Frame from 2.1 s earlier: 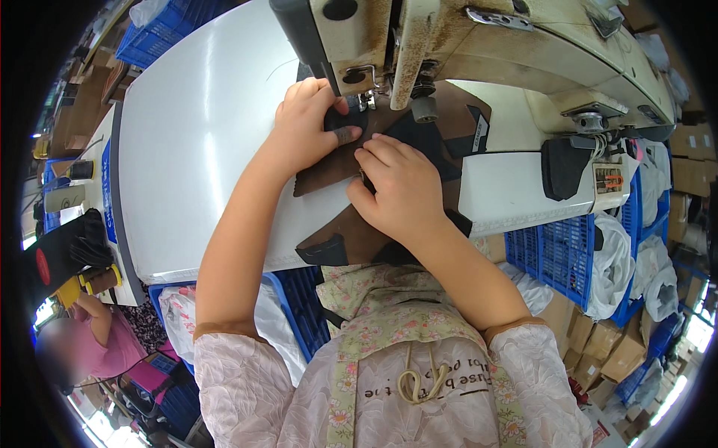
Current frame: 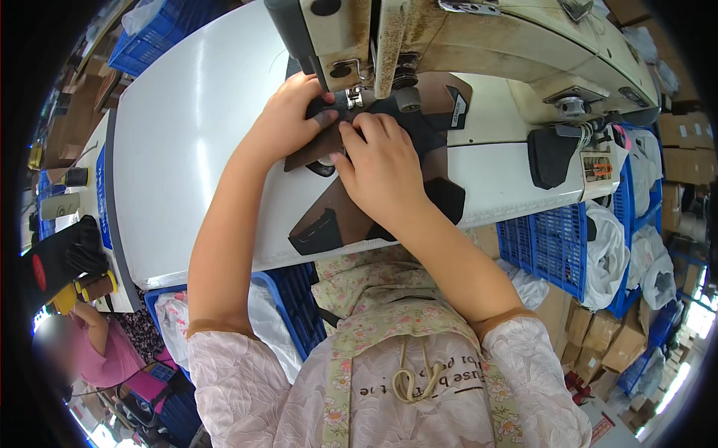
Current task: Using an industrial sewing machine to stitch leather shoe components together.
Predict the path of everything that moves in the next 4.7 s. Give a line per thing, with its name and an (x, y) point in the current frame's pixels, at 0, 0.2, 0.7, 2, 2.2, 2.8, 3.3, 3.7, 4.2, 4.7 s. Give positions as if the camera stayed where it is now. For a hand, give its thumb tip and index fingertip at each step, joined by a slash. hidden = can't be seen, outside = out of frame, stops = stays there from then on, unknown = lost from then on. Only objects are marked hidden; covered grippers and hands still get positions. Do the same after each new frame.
brown leather shoe upper with black patches: (370, 119) (370, 117) (355, 118) (361, 118) (362, 120) (361, 121) (361, 121) (360, 120) (359, 112) (362, 107)
left hand: (330, 114)/(324, 100) (333, 117)/(325, 102) (335, 125)/(323, 112) (334, 121)/(330, 108) (336, 120)/(331, 107) (339, 119)/(331, 110) (338, 118)/(330, 109) (337, 113)/(328, 105) (337, 100)/(335, 91) (337, 94)/(343, 76)
right hand: (337, 159)/(348, 130) (347, 158)/(354, 129) (370, 152)/(361, 128) (345, 163)/(345, 154) (353, 170)/(350, 161) (360, 178)/(349, 162) (356, 173)/(351, 162) (358, 169)/(353, 155) (354, 156)/(347, 138) (352, 148)/(344, 130)

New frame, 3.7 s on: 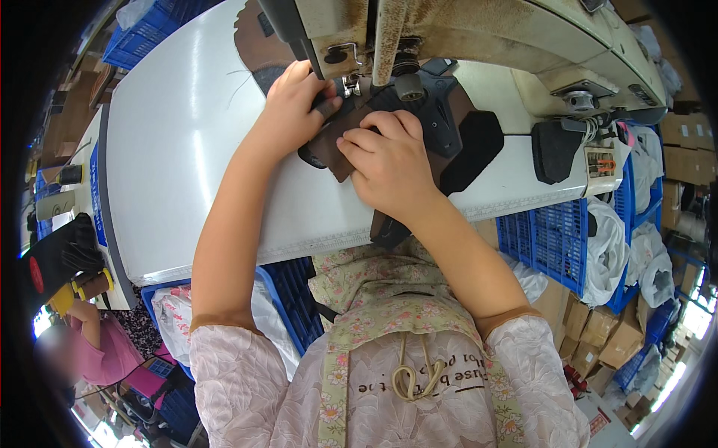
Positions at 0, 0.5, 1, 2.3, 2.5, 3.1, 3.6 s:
left hand: (334, 102)/(324, 93) (334, 88)/(332, 79) (333, 82)/(341, 63) (325, 116)/(328, 84) (321, 117)/(325, 86) (327, 120)/(327, 88) (330, 122)/(328, 94)
right hand: (355, 160)/(350, 146) (351, 147)/(344, 128) (349, 139)/(341, 119) (379, 133)/(369, 116) (388, 129)/(371, 115) (392, 131)/(373, 120) (395, 132)/(377, 120)

